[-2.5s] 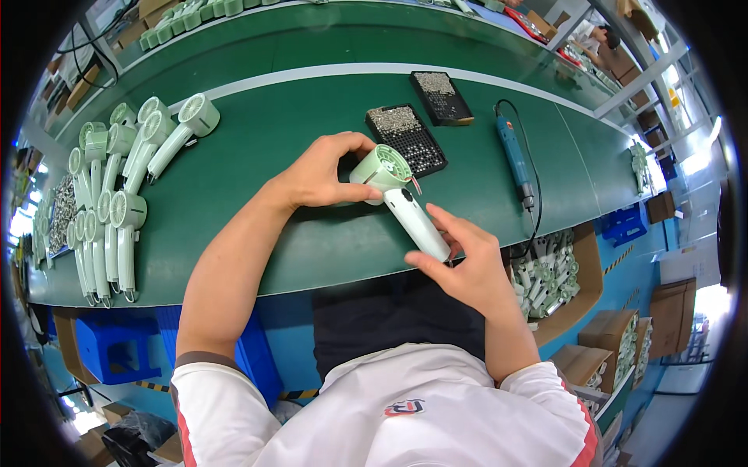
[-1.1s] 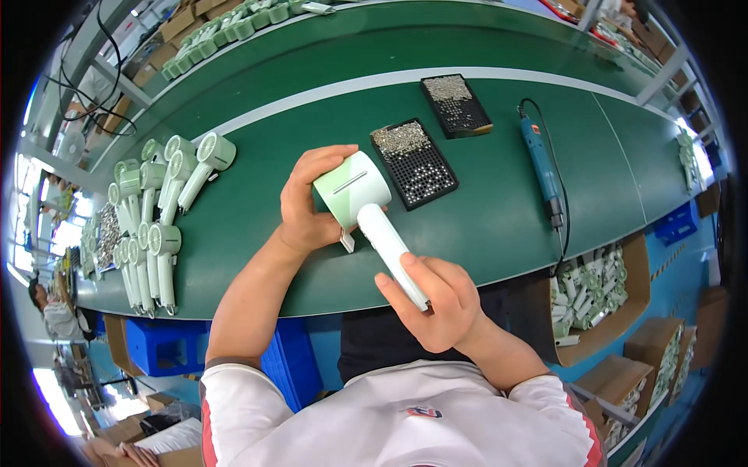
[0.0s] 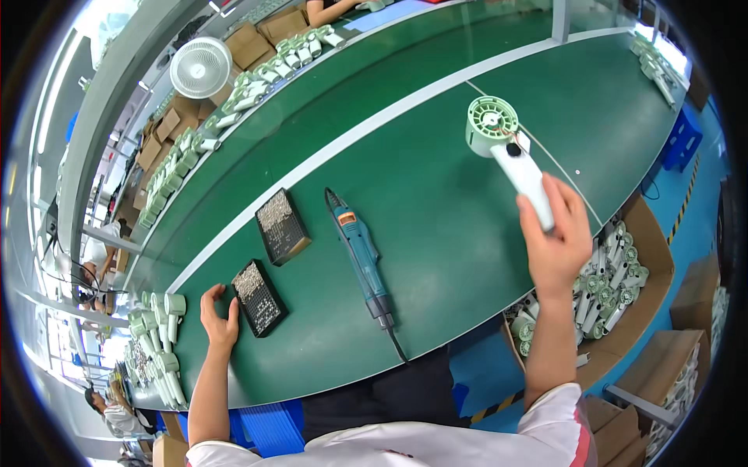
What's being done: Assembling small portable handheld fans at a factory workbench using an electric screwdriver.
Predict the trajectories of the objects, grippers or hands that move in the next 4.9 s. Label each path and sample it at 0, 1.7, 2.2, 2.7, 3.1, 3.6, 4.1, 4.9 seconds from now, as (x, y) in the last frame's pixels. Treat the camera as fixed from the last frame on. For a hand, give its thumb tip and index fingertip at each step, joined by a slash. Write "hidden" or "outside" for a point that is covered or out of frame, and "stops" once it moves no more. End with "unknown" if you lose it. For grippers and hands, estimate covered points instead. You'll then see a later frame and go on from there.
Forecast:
mint green handheld fan: (512, 159) hidden hidden (523, 83) stops
mint green handheld fan: (174, 316) (174, 316) (174, 316) (174, 307) (172, 299) (197, 287) (198, 304) (199, 303)
left hand: (233, 300)/(219, 286) (241, 295)/(226, 284) (228, 289)/(216, 284) (191, 310)/(182, 305) (181, 305)/(176, 304) (193, 281)/(203, 275) (206, 313)/(221, 304) (208, 332)/(210, 295)

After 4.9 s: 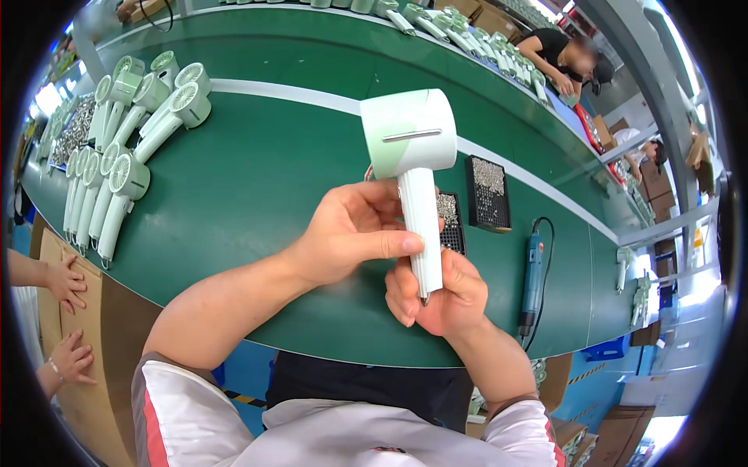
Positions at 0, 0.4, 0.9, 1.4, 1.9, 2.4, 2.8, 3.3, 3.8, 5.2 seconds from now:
mint green handheld fan: (416, 190) (416, 190) (418, 171) (382, 232) (384, 259) (393, 250) (393, 248) (396, 246) stops
teal corded electric screwdriver: (532, 283) (532, 283) (532, 283) (532, 283) (532, 283) (532, 283) (532, 283) (548, 277) (576, 222) (546, 216)
left hand: (413, 245)/(430, 194) (417, 237)/(431, 202) (406, 204)/(423, 201) (367, 229)/(410, 175) (358, 270)/(398, 251) (365, 278)/(403, 265) (360, 288)/(398, 267) (364, 294)/(401, 269) (366, 297)/(402, 268) (369, 301)/(405, 266)
right hand: (453, 251)/(404, 252) (443, 255)/(398, 258) (449, 232)/(404, 233) (401, 273)/(385, 266) (373, 309)/(388, 277) (375, 300)/(409, 273) (487, 274)/(505, 266) (550, 257)/(542, 269) (580, 191)/(564, 179) (524, 183)/(513, 184)

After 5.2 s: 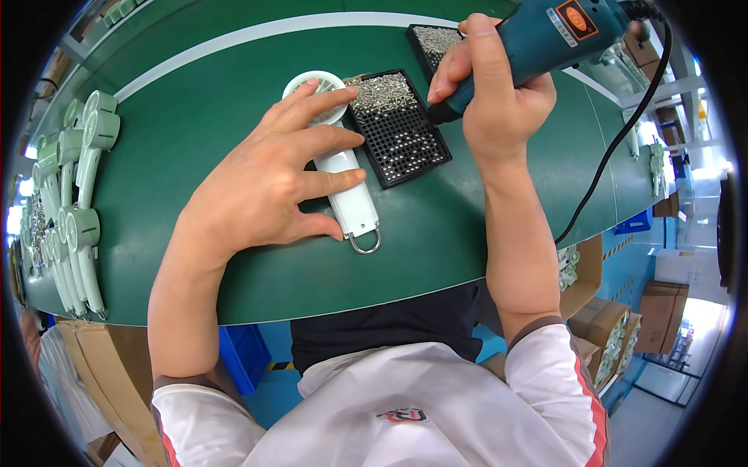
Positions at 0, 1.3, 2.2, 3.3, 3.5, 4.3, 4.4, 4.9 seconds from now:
mint green handheld fan: (339, 161) (341, 160) (340, 161) (345, 156) (346, 159) (318, 168) (324, 182) (383, 215)
teal corded electric screwdriver: (524, 56) (481, 217) (432, 246) (526, 130) (525, 147) stops
left hand: (332, 235)/(358, 177) (330, 217)/(356, 179) (331, 217)/(365, 179) (336, 206)/(369, 176) (332, 201)/(368, 177) (274, 114)/(293, 47) (275, 124)/(299, 65) (325, 212)/(364, 138)
right hand: (472, 18)/(460, 28) (549, 205)/(412, 139) (368, 237)/(367, 202) (515, 149)/(535, 136) (486, 162)/(496, 145) (350, 217)/(366, 191) (374, 219)/(364, 220) (444, 242)/(425, 234)

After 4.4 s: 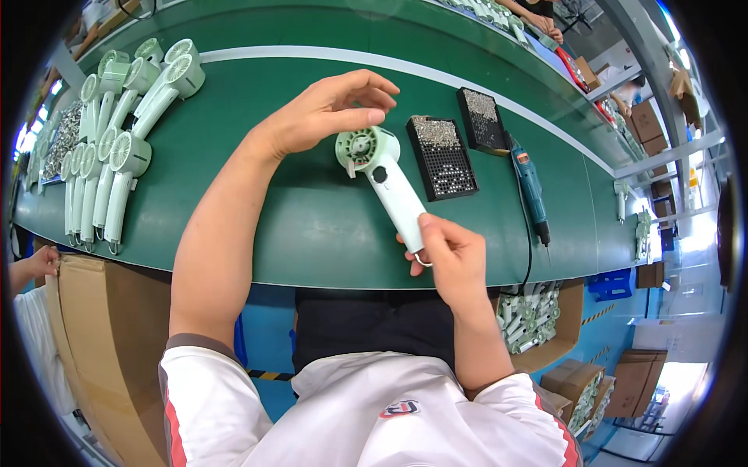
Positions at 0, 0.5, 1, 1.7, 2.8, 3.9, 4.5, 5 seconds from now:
mint green handheld fan: (387, 183) (424, 220) (424, 229) (431, 228) (410, 236) (368, 236) (397, 234) (411, 235)
left hand: (377, 127)/(394, 93) (382, 207)/(422, 159) (398, 213)/(440, 148) (387, 213)/(432, 164) (381, 213)/(417, 145) (364, 207)/(372, 146) (378, 212)/(399, 154) (387, 220)/(414, 173)
right hand: (422, 218)/(409, 220) (466, 248)/(447, 245) (428, 184)/(423, 152) (428, 198)/(424, 161) (429, 201)/(436, 180) (409, 130)/(418, 130) (483, 166)/(489, 161) (529, 212)/(541, 197)

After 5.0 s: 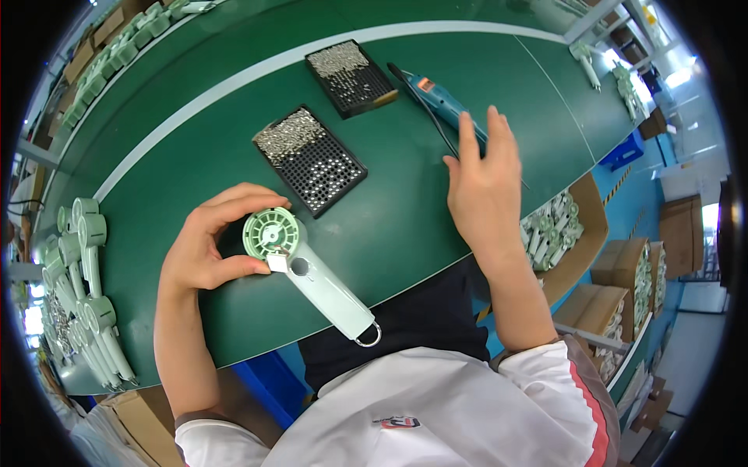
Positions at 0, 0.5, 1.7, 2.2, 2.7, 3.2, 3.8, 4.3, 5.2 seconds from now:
mint green handheld fan: (309, 273) (309, 275) (316, 269) stops
teal corded electric screwdriver: (453, 117) (459, 121) (393, 53) (385, 52) (359, 51) (364, 46) (333, 124) (295, 168) (239, 152)
left hand: (273, 276)/(282, 203) (277, 275)/(289, 205) (287, 266)/(291, 201) (287, 267)/(290, 202) (285, 266)/(290, 202) (286, 263)/(293, 200) (289, 258)/(297, 198) (290, 258)/(295, 198) (289, 258)/(290, 214)
right hand: (464, 151)/(468, 126) (454, 145)/(472, 114) (352, 19)/(322, 34) (326, 24)/(314, 38) (285, 53)/(287, 64) (297, 44)/(295, 49) outside/(200, 57) (288, 76)/(173, 134) (201, 221)/(195, 221)

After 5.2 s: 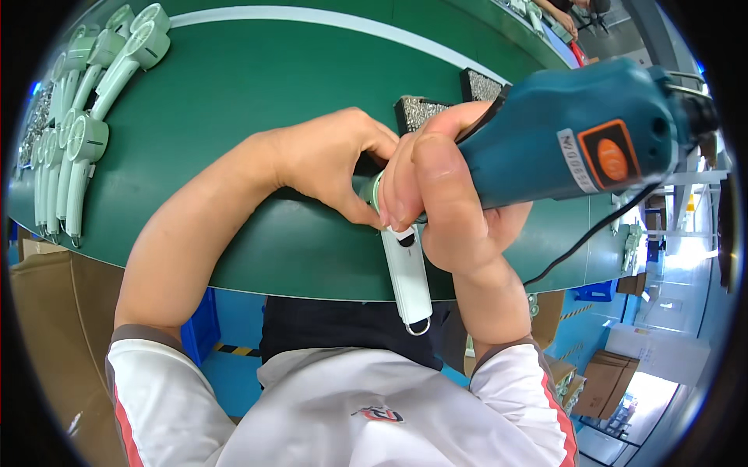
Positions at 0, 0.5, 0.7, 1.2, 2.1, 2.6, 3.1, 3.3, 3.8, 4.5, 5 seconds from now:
teal corded electric screwdriver: (538, 146) (621, 185) (580, 147) (562, 135) (553, 124) (582, 174) (561, 145) (534, 106) (588, 154) (555, 128) (547, 119)
left hand: (378, 219)/(401, 182) (371, 222)/(417, 178) (368, 223)/(414, 174) (366, 226)/(413, 176) (375, 222)/(415, 175) (374, 223)/(414, 173) (374, 225)/(407, 175) (371, 222)/(390, 175) (372, 224)/(409, 178) unknown
right hand: (461, 151)/(435, 139) (641, 155)/(610, 123) (583, 116)/(558, 96) (550, 103)/(530, 93) (524, 91)/(511, 87) (616, 144)/(576, 93) (543, 105)/(503, 79) (469, 74)/(450, 78) (585, 115)/(549, 83) (536, 90)/(518, 84) (522, 87)/(508, 86)

